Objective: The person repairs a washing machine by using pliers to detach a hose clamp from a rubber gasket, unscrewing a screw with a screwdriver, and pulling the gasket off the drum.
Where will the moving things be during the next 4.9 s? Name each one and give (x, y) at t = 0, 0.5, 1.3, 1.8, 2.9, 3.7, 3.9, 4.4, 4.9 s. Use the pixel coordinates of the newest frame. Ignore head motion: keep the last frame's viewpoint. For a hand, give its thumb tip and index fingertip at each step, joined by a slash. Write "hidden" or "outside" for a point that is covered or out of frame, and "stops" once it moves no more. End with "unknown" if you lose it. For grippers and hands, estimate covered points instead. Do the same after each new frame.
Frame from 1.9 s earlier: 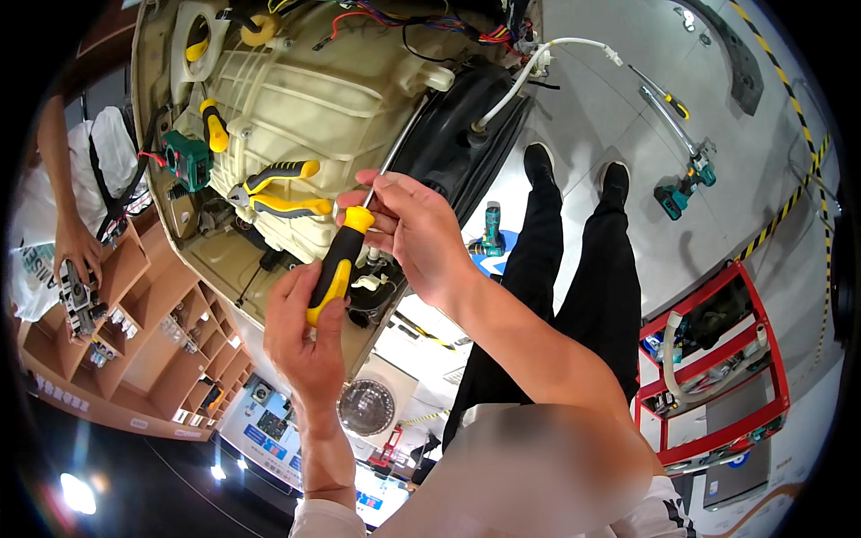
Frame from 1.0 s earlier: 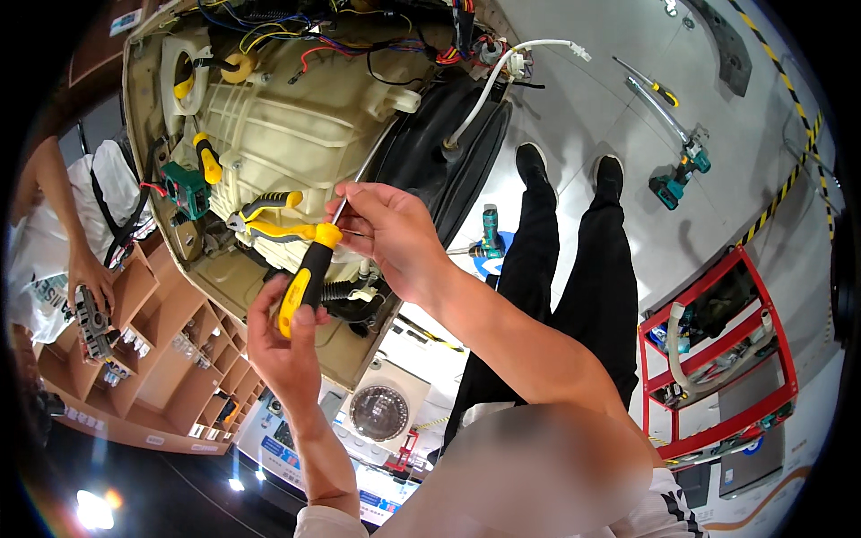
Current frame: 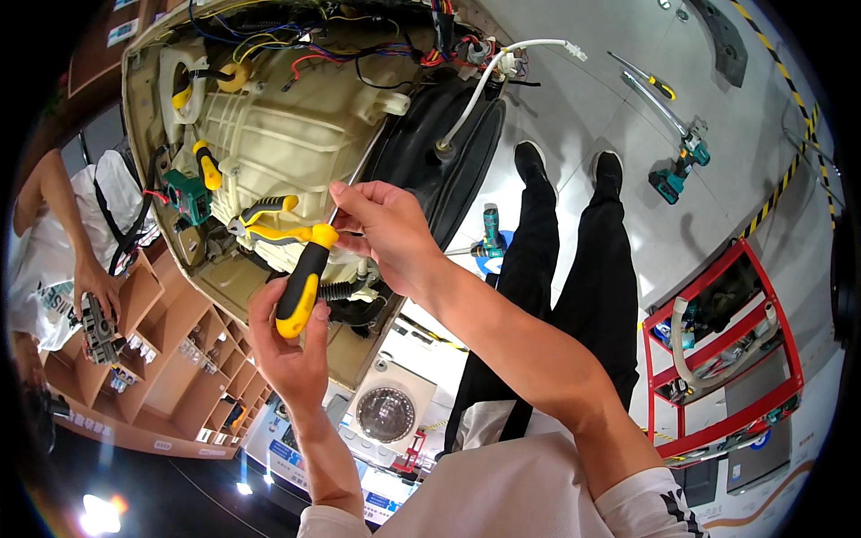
large yellow and black flathead screwdriver: (330, 225) (330, 226) (329, 225) (327, 226) (321, 224) (325, 222) (326, 225) (326, 224) (345, 242)
left hand: (304, 305)/(277, 281) (310, 302)/(283, 278) (304, 298)/(276, 276) (299, 291)/(277, 268) (294, 294)/(279, 270) (302, 298)/(284, 273) (288, 293)/(281, 268) (284, 290)/(284, 267) (306, 320)/(312, 294)
right hand: (339, 187)/(332, 200) (335, 188)/(334, 201) (333, 183)/(333, 199) (336, 184)/(335, 198) (332, 177)/(332, 193) (329, 184)/(336, 197) (330, 187)/(334, 201) (328, 192)/(332, 206) (321, 238)/(315, 250)

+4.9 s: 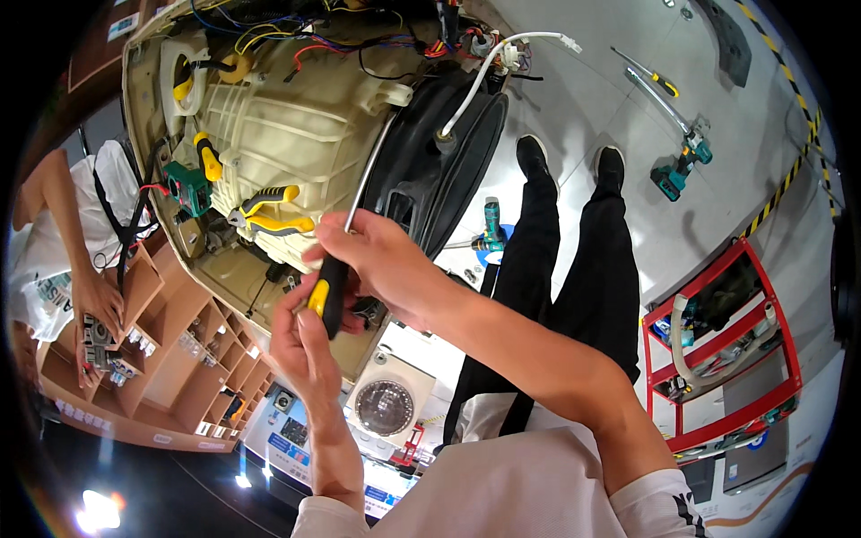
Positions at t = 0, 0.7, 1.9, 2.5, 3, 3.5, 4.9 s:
large yellow and black flathead screwdriver: (346, 231) (531, 191) (467, 114) (504, 146) (479, 128) (424, 94) (535, 178)
left hand: (306, 310)/(311, 284) (450, 262)/(411, 217) (442, 246)/(420, 217) (437, 241)/(419, 212) (423, 236)/(407, 212) (454, 250)/(436, 223) (436, 227)/(393, 225)
right hand: (322, 227)/(316, 239) (555, 208)/(533, 176) (505, 123)/(472, 101) (532, 167)/(503, 136) (523, 136)/(485, 114) (452, 86)/(422, 72) (524, 209)/(543, 198)

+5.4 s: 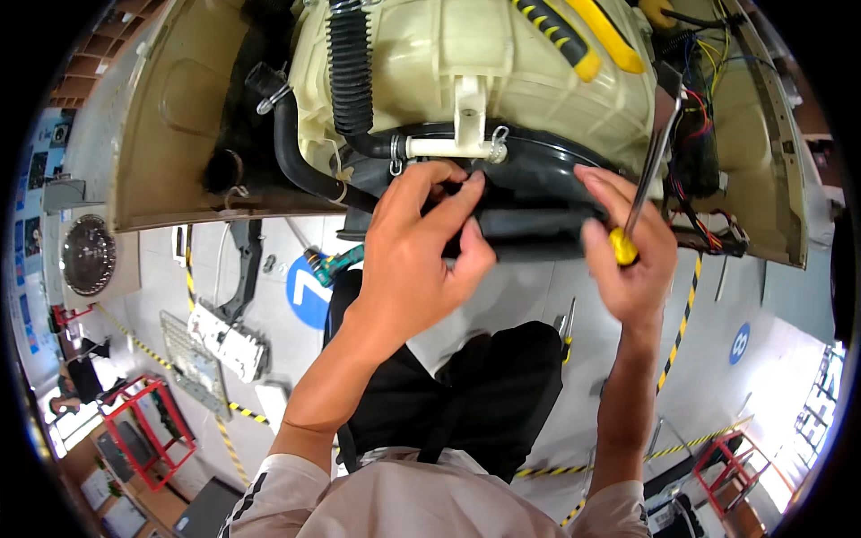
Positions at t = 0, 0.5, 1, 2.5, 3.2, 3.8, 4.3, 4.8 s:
large yellow and black flathead screwdriver: (630, 226) (530, 287) (605, 231) (519, 163) (514, 179) (521, 172) (505, 183) (508, 176)
black rubber door gasket: (491, 199) (490, 194) (489, 195) (476, 194) (481, 192) (477, 193) (475, 191) (482, 195)
left hand: (458, 224)/(478, 178) (456, 174)/(446, 155) (452, 167)/(442, 140) (468, 156)/(474, 149) (473, 146)/(463, 155) (474, 147)/(475, 140) (475, 156)/(472, 155) (490, 144)/(469, 146)
right hand: (588, 231)/(584, 185) (498, 276)/(516, 243) (553, 229)/(561, 218) (542, 164)/(521, 145) (527, 162)/(526, 156) (531, 162)/(517, 144) (522, 160)/(520, 157) (520, 160)/(525, 164)

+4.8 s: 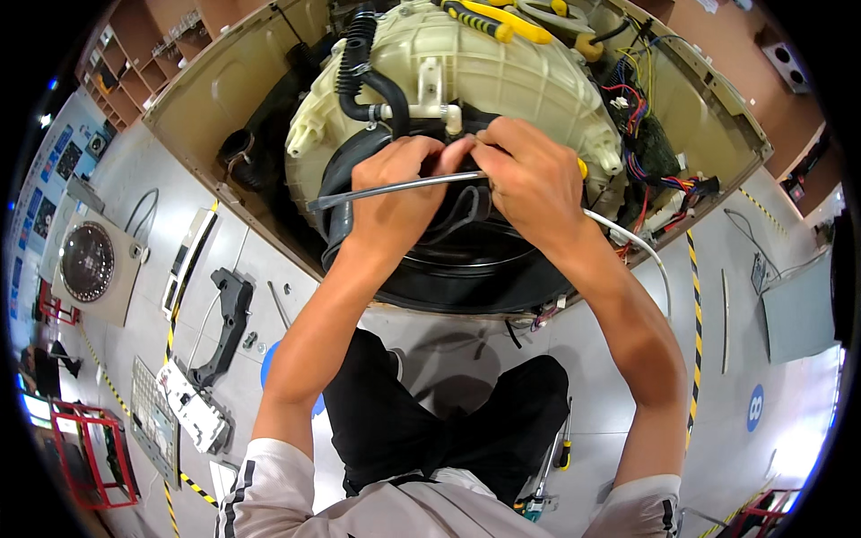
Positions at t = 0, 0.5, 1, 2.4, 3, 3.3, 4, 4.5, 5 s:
large yellow and black flathead screwdriver: (476, 175) (479, 179) (474, 179) (478, 206) (615, 334) (639, 429) (523, 457) (519, 459) hidden
left hand: (459, 146)/(441, 146) (448, 139)/(431, 193) (429, 125)/(457, 172) (442, 142)/(471, 168) (467, 173)/(489, 187) (471, 214)/(482, 205) (472, 215)/(442, 210) (492, 210)/(483, 195) (506, 157)/(557, 143)
right hand: (486, 159)/(490, 160) (481, 163)/(488, 168) (479, 175)/(496, 175) (481, 188)/(488, 182) (656, 313)/(632, 275) (645, 414)/(639, 407) (511, 458)/(515, 459) (530, 436)/(538, 436) (663, 239)/(671, 218)

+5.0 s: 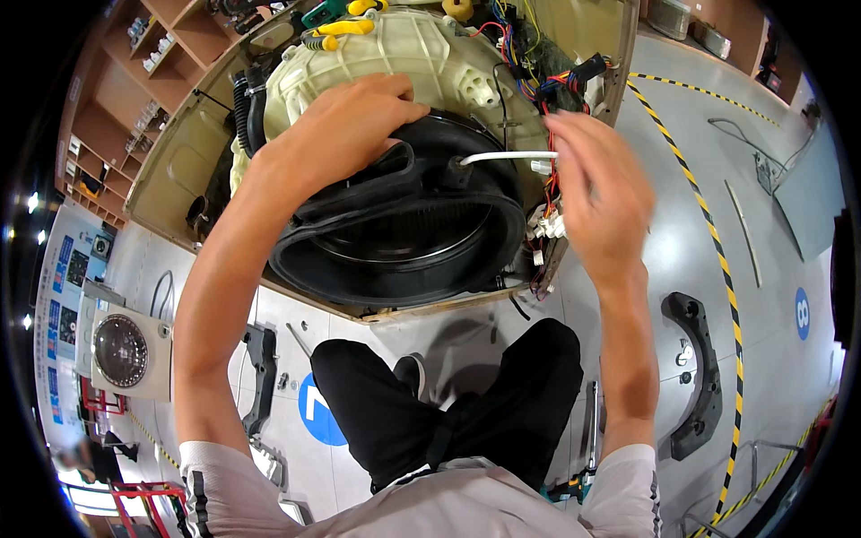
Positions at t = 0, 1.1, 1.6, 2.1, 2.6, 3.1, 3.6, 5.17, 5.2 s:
large yellow and black flathead screwdriver: hidden (551, 435) (647, 333) (574, 228) (559, 228) (503, 254) (476, 248) (429, 200) (426, 201)
black rubber door gasket: (401, 213) (420, 217) (404, 210) (408, 212) (405, 209) (405, 209) (407, 212) (390, 211) (387, 213)
left hand: (388, 138)/(427, 105) (383, 171)/(430, 126) (412, 183)/(445, 143) (409, 181)/(442, 143) (410, 182)/(442, 146) (433, 136)/(443, 121) (431, 122)/(438, 109) (447, 138)/(452, 120) (445, 138)/(449, 121)
right hand: (567, 144)/(560, 117) (532, 448)/(546, 442) (633, 369)/(647, 330) (590, 260)/(583, 234) (569, 263)/(570, 233) (491, 285)/(509, 250) (460, 273)/(479, 245) (402, 212)/(414, 196) (400, 210)/(412, 195)

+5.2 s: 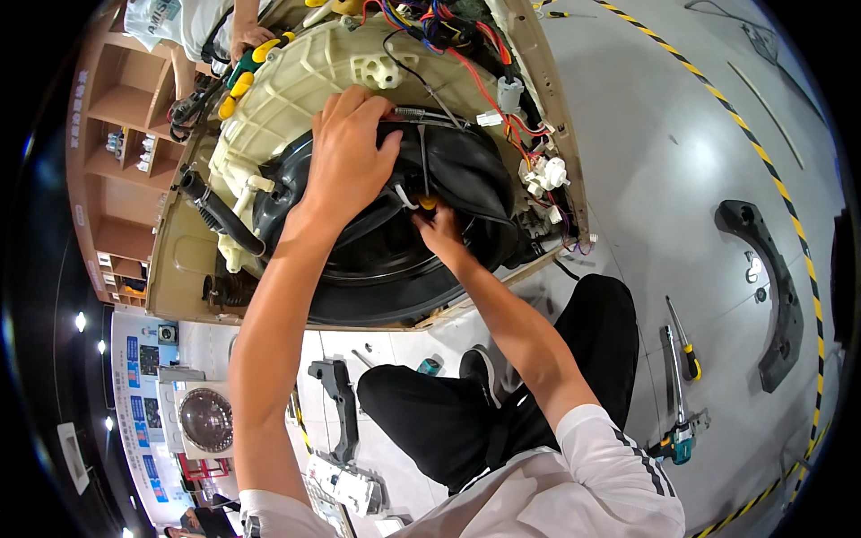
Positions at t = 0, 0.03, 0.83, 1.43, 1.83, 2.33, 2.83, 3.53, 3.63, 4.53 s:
large yellow and black flathead screwdriver: (426, 195) (424, 198) (454, 304) (641, 365) (645, 375) (645, 375) hidden hidden hidden hidden
metal wire clamp ring with screw: (428, 117) (425, 121) (430, 125) (427, 120) (430, 128) (457, 122) (470, 116) (435, 156) (426, 157) (427, 193)
left hand: (386, 135)/(383, 116) (385, 136)/(381, 117) (389, 128)/(390, 116) (403, 129)/(387, 107) (405, 139)/(397, 126) (423, 126)/(419, 121) (433, 146)/(425, 142) (397, 191)/(393, 167) (393, 197)/(387, 163) (407, 182)/(393, 164)
right hand: (406, 216)/(414, 196) (404, 215)/(412, 196) (441, 321)/(444, 298) (633, 379)/(644, 373) (644, 303)/(648, 294) (447, 149)/(426, 92) (448, 160)/(435, 137) (431, 176)/(429, 163) (428, 172)/(429, 163) (464, 229)/(483, 218)

